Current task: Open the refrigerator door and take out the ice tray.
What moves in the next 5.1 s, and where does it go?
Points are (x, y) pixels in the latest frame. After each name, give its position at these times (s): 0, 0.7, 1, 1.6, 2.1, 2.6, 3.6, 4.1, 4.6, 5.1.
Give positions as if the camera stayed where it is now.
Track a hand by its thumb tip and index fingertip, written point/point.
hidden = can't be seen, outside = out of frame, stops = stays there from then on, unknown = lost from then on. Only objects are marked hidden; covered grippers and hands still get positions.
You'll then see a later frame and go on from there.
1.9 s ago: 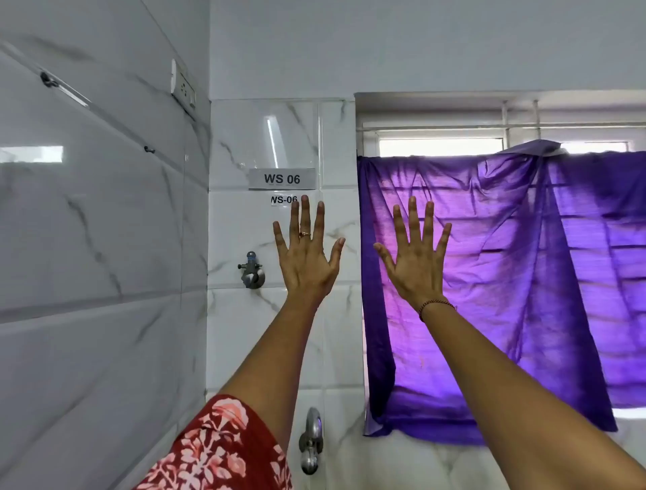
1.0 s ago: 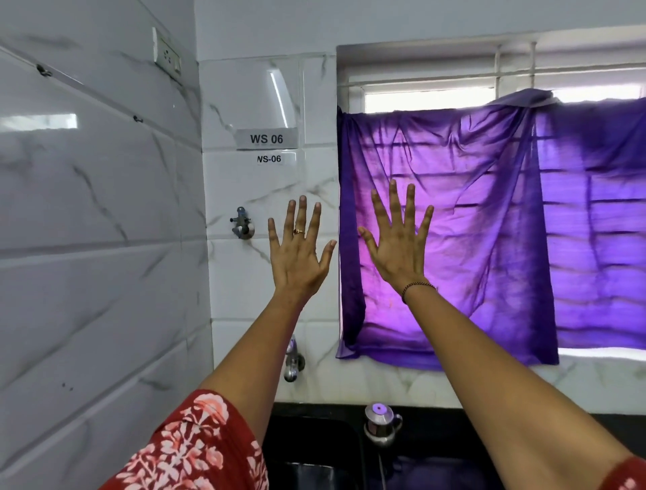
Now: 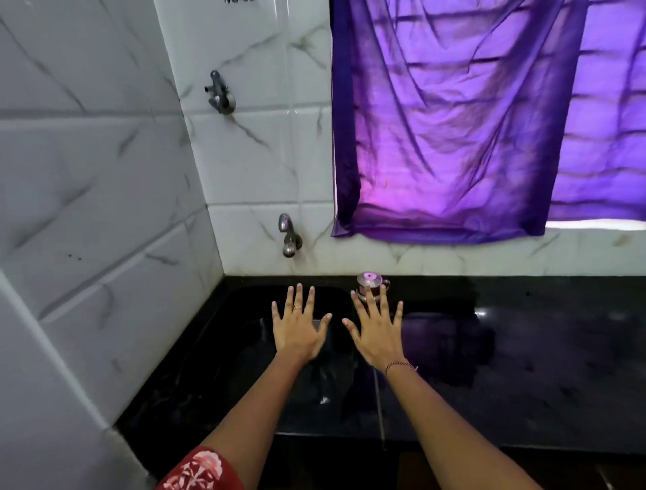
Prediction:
left hand: (328, 311)/(309, 284) (288, 441)/(268, 417) outside/(225, 489) outside outside unknown
right hand: (348, 320)/(354, 289) (295, 456)/(303, 417) outside/(263, 480) outside outside unknown

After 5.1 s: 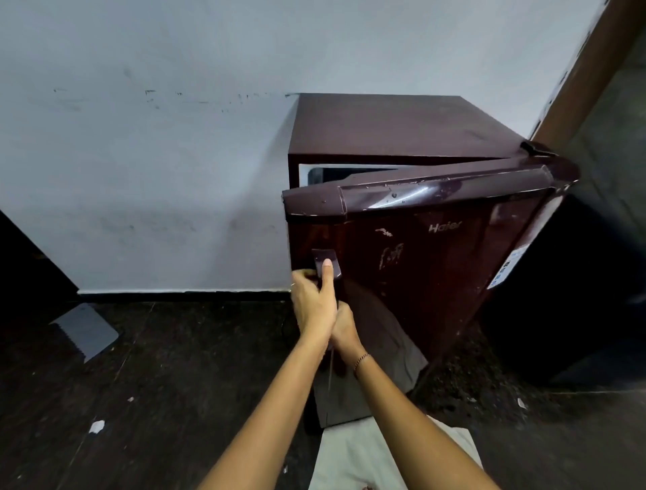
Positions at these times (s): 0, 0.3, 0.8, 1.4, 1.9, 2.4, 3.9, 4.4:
maroon refrigerator door: (419, 288) (422, 308) (463, 350) (529, 427) (554, 420) (548, 410) (566, 356) (566, 356)
left hand: (327, 262)/(316, 272) (339, 265)/(293, 238) (371, 347)/(393, 313) outside outside outside (377, 288)/(362, 277) (376, 209)/(362, 205)
right hand: (312, 311)/(316, 316) (332, 340)/(357, 323) (441, 394)/(425, 319) outside outside outside (409, 290)/(407, 292) (415, 211)/(416, 212)

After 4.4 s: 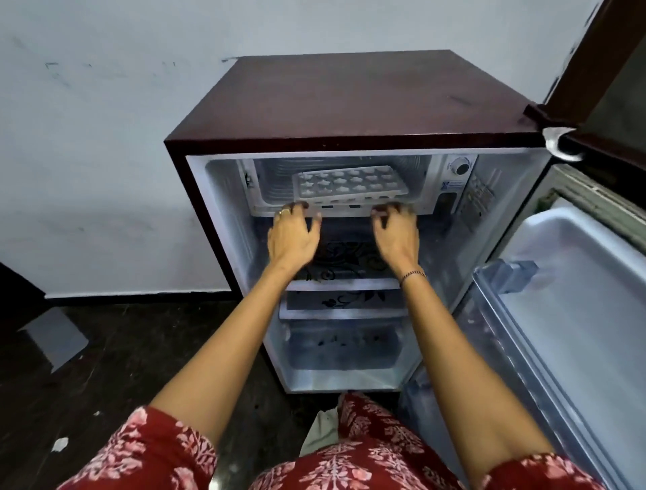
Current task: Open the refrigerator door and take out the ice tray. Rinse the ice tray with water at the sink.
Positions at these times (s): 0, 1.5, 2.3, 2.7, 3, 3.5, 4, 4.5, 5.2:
white ice tray: (349, 184) (326, 239) (317, 390) outside outside outside outside hidden hidden
left hand: (317, 214)/(304, 207) (283, 237)/(266, 229) (257, 390)/(229, 366) outside outside outside outside unknown
right hand: (376, 212)/(380, 212) (383, 230)/(393, 227) (390, 385)/(405, 372) outside outside outside unknown

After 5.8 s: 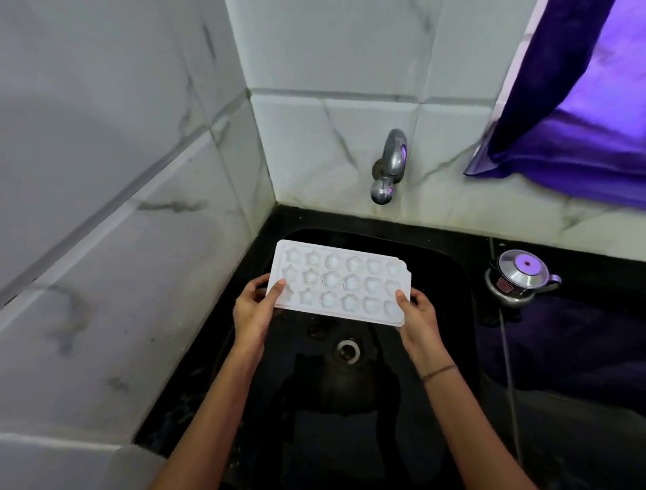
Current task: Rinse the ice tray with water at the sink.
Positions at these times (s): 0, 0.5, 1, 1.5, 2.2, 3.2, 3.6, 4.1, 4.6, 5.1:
white ice tray: (340, 283) (328, 246) (330, 245) (333, 251) (327, 262) (324, 280) (327, 262) (333, 247) (334, 243) (333, 235)
left hand: (282, 282)/(270, 276) (329, 256)/(319, 247) (336, 255)/(323, 245) (336, 259)/(325, 252) (330, 270)/(321, 267) (327, 289)/(319, 282) (335, 271)/(325, 267) (337, 256)/(328, 253) (346, 258)/(333, 246) (346, 248)/(332, 242)
right hand: (396, 292)/(398, 288) (380, 261)/(383, 262) (375, 184)/(377, 184) (375, 174)/(381, 185) (394, 258)/(382, 259) (392, 283)/(376, 274) (378, 273)/(385, 266) (366, 285)/(381, 249) (374, 271)/(392, 252) (388, 258)/(388, 241)

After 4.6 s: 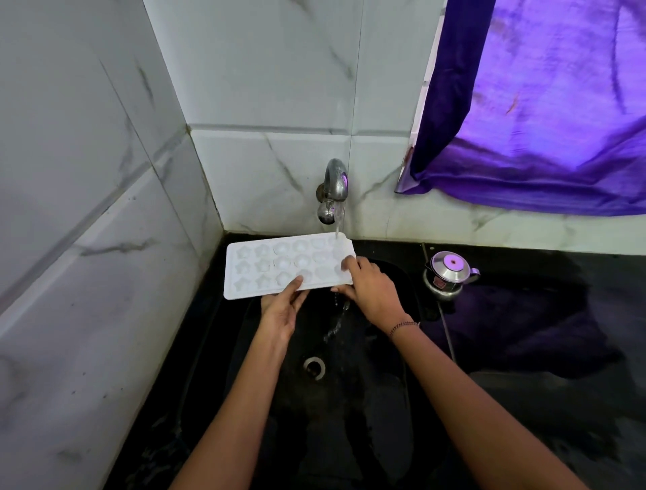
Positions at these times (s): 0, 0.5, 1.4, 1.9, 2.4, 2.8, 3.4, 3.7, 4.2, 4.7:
white ice tray: (291, 266) (289, 258) (292, 260) (304, 281) (307, 292) (304, 285) (306, 276) (303, 267) (309, 251) (308, 252)
left hand: (304, 279)/(290, 268) (304, 269)/(289, 264) (303, 277)/(289, 275) (313, 297)/(302, 294) (314, 304)/(304, 300) (313, 297)/(302, 292) (315, 288)/(305, 283) (311, 279)/(300, 274) (318, 261)/(310, 258) (317, 263)/(307, 260)
right hand: (331, 286)/(345, 267) (342, 273)/(340, 258) (341, 294)/(344, 279) (349, 283)/(337, 269) (351, 283)/(333, 269) (352, 277)/(337, 265) (332, 280)/(337, 280) (330, 277)/(337, 273) (339, 272)/(344, 267) (334, 276)/(340, 268)

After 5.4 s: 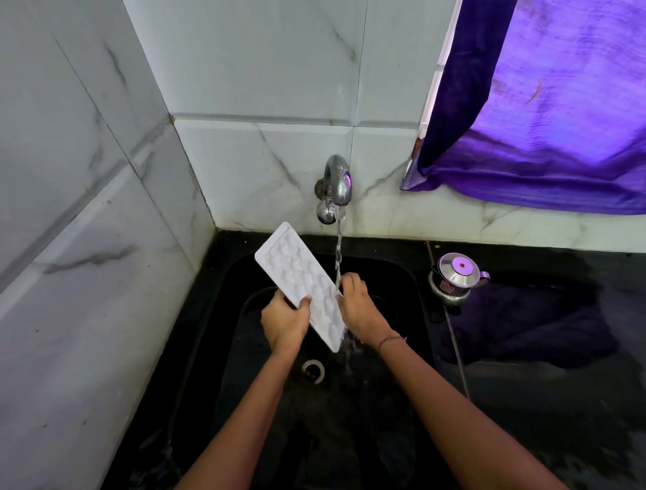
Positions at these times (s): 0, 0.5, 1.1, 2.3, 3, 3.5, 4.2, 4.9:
white ice tray: (302, 287) (312, 288) (319, 294) (333, 291) (349, 294) (354, 297) (347, 305) (341, 317)
left hand: (307, 295)/(295, 291) (308, 293)/(305, 292) (313, 314)/(304, 297) (323, 308)/(315, 291) (336, 309)/(332, 293) (339, 313)/(337, 294) (332, 324)/(328, 304) (328, 337)/(323, 316)
right hand: (339, 296)/(338, 284) (349, 292)/(335, 282) (338, 296)/(339, 286) (332, 301)/(335, 294) (335, 300)/(336, 295) (333, 302)/(339, 301) (332, 301)/(338, 293) (322, 314)/(324, 299)

